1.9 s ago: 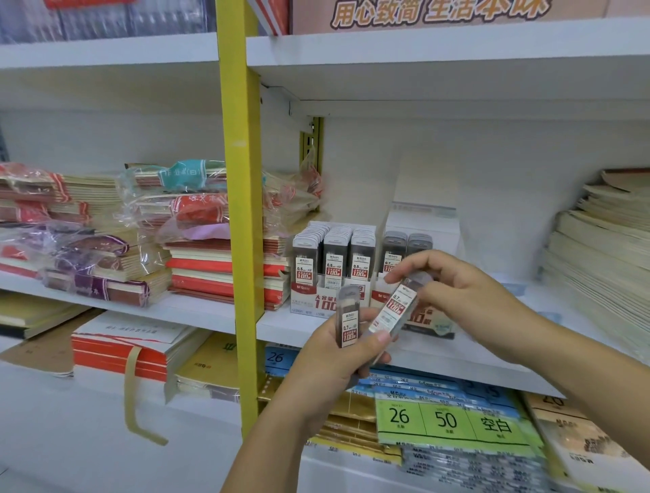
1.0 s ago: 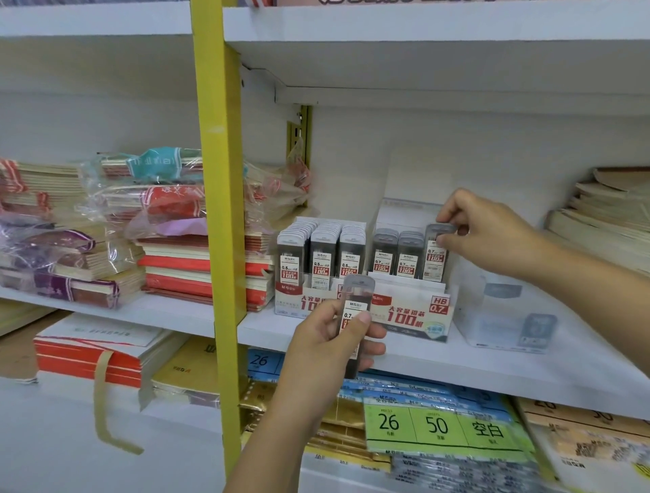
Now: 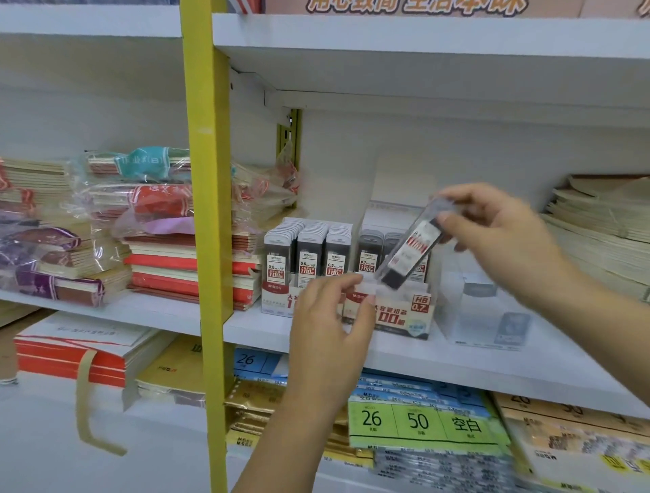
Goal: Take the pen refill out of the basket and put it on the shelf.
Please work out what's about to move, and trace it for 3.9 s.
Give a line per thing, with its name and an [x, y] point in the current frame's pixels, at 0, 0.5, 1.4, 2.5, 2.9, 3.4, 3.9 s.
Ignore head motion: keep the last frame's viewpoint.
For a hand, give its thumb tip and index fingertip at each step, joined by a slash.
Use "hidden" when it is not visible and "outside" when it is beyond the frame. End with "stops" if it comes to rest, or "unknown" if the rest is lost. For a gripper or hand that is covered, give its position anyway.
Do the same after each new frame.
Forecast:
0.7 lead refill case: [414, 245] [421, 263] stops
left hand: [370, 295]/[367, 277] [386, 320]/[376, 273] outside outside outside outside outside/[364, 492]
right hand: [434, 213]/[428, 200] [424, 239]/[419, 225] outside outside outside outside outside

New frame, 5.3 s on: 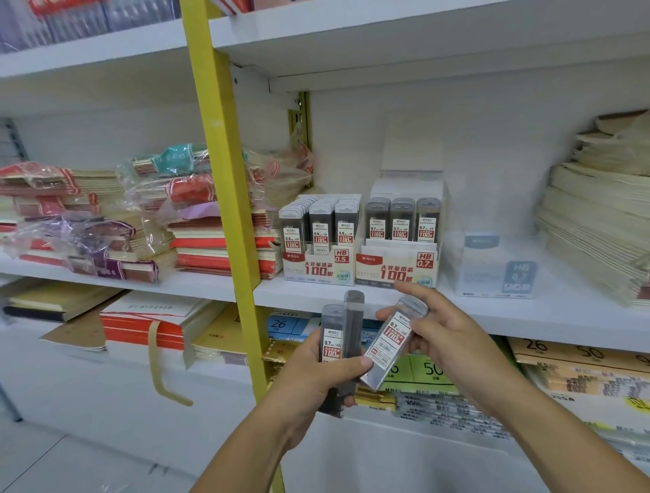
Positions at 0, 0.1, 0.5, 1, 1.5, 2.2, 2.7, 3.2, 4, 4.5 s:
0.7 lead refill case: [391, 343] [391, 341] [402, 269] [427, 215] hidden hidden hidden hidden hidden hidden
0.7 lead refill case: [351, 341] [350, 339] [353, 295] [353, 259] [373, 260] [377, 261] [422, 205] [424, 228] hidden hidden
0.7 lead refill case: [332, 351] [330, 349] [331, 311] [334, 270] [351, 274] [349, 275] [345, 276] [347, 270] [371, 215] [371, 229]
left hand: [375, 361]/[364, 340] [374, 361]/[361, 336] [362, 304]/[357, 296] [362, 259]/[358, 256] [382, 266]/[374, 261] [391, 287]/[364, 257] [351, 270]/[358, 261] [351, 268]/[352, 253] [328, 265]/[334, 252] [333, 265]/[332, 255]
right hand: [405, 309]/[390, 283] [404, 313]/[391, 280] [416, 252]/[412, 218] [427, 198]/[428, 181] [368, 229]/[363, 215] [388, 237]/[374, 218] [426, 187]/[421, 172] [424, 206]/[416, 200] [372, 197]/[373, 185] [366, 204]/[367, 191]

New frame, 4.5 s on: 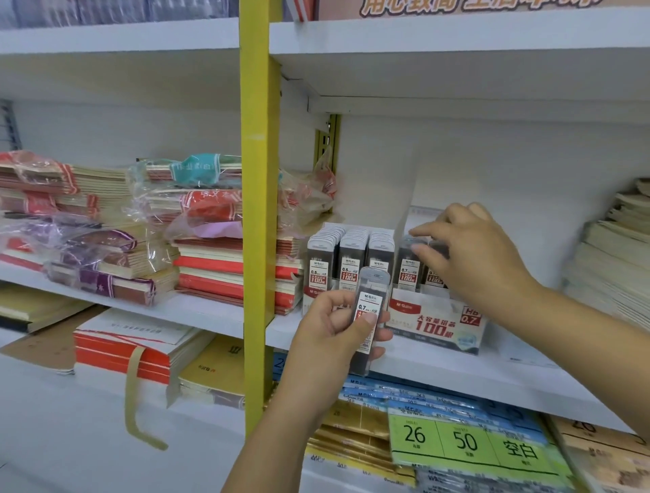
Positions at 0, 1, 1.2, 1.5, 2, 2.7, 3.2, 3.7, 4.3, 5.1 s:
0.7 lead refill case: [367, 318] [436, 271] stops
0.7 lead refill case: hidden hidden hidden hidden hidden hidden hidden outside outside [412, 410]
0.7 lead refill case: hidden hidden hidden hidden hidden hidden hidden outside outside [386, 415]
left hand: [370, 311]/[368, 298] [387, 323]/[374, 271] [383, 331]/[376, 282] outside/[377, 456] outside outside outside outside outside [444, 453]/[419, 411]
right hand: [410, 244]/[408, 229] [414, 246]/[412, 231] [432, 252]/[422, 231] [468, 425]/[446, 414] outside outside outside outside outside/[438, 484] [472, 383]/[462, 359]

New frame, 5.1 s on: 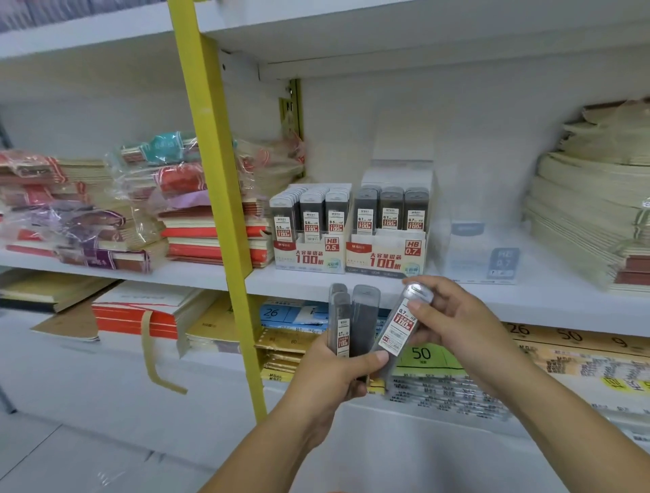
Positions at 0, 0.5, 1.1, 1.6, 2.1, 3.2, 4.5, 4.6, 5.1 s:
0.7 lead refill case: [401, 327] [387, 190] [385, 214] hidden hidden hidden hidden hidden hidden
0.7 lead refill case: [364, 327] [327, 270] [326, 256] [339, 254] [355, 244] hidden hidden hidden hidden
0.7 lead refill case: [342, 333] [313, 279] [310, 267] [321, 266] [322, 268] [330, 266] [417, 218] stops
0.7 lead refill case: [333, 321] [300, 271] [296, 258] [306, 256] [305, 255] [306, 255] [326, 259] [330, 257] [398, 174]
left hand: [386, 355]/[371, 329] [327, 278]/[332, 272] [326, 259]/[327, 251] [336, 259]/[342, 253] [340, 266]/[338, 252] [324, 248]/[337, 243] [330, 258]/[337, 253] [334, 259]/[341, 253] [348, 247]/[338, 221]
right hand: [408, 300]/[399, 282] [402, 174]/[411, 150] [365, 192]/[360, 180] [338, 224]/[324, 207] [358, 210]/[361, 199] [338, 219]/[327, 206] [391, 196]/[392, 179] [385, 191]/[382, 183] [409, 157]/[406, 141]

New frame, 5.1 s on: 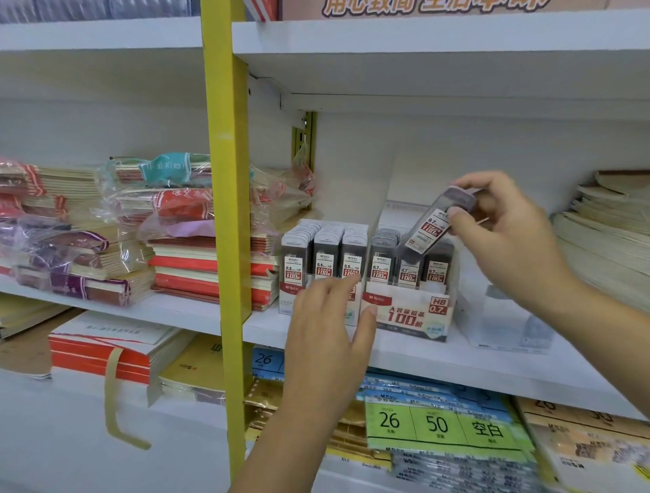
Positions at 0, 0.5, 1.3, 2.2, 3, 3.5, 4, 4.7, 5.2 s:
0.7 lead refill case: [434, 226] [410, 270] hidden hidden hidden [411, 269] stops
0.7 lead refill case: hidden hidden hidden hidden outside outside [459, 461] [441, 458] [461, 261]
0.7 lead refill case: hidden hidden hidden hidden outside outside [396, 452] [388, 447] [360, 340]
0.5 lead refill case: hidden hidden hidden outside outside [376, 486] [369, 435] [362, 423] [331, 324]
left hand: [371, 301]/[360, 268] [382, 321]/[369, 271] outside outside outside outside/[422, 488] [413, 450]/[408, 433] [435, 459]/[405, 417] [383, 325]/[368, 318]
right hand: [448, 209]/[450, 193] [411, 248]/[408, 236] outside outside outside outside [435, 438]/[435, 393] [451, 432]/[430, 414] [469, 243]/[497, 215]

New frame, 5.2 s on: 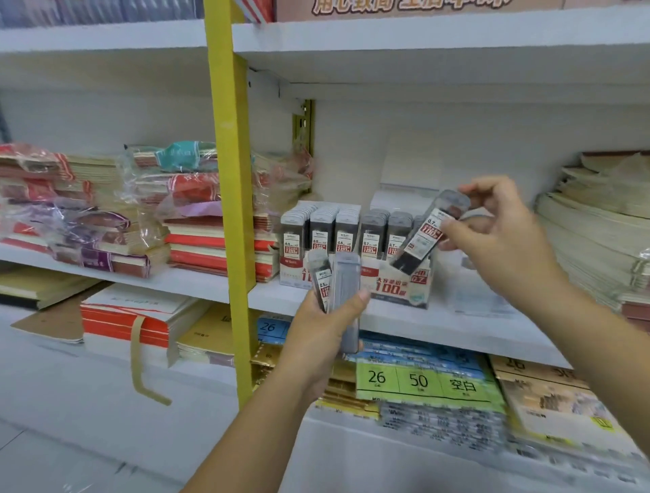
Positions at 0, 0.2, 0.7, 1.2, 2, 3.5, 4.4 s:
0.7 lead refill case: [429, 233] [404, 221] [394, 243] hidden hidden hidden hidden
0.7 lead refill case: [347, 303] [331, 294] [340, 289] [360, 281] [390, 211] hidden hidden
0.7 lead refill case: hidden hidden hidden [340, 284] [327, 287] [375, 270] [395, 244]
gray lead refill case: hidden hidden hidden hidden [312, 273] [335, 303] [332, 293]
0.5 lead refill case: [323, 290] [309, 282] [312, 276] [321, 279] [295, 271] [312, 283] [309, 275]
left hand: [367, 290]/[355, 285] [344, 291]/[338, 285] [359, 285]/[347, 272] [347, 273]/[355, 272] [322, 264]/[321, 256] [355, 300]/[351, 281] [339, 275]/[342, 268]
right hand: [440, 218]/[459, 193] [415, 209]/[415, 186] [402, 219]/[396, 204] [373, 253]/[367, 234] [406, 188]/[409, 174] [385, 239]/[383, 222] [395, 223]/[393, 211]

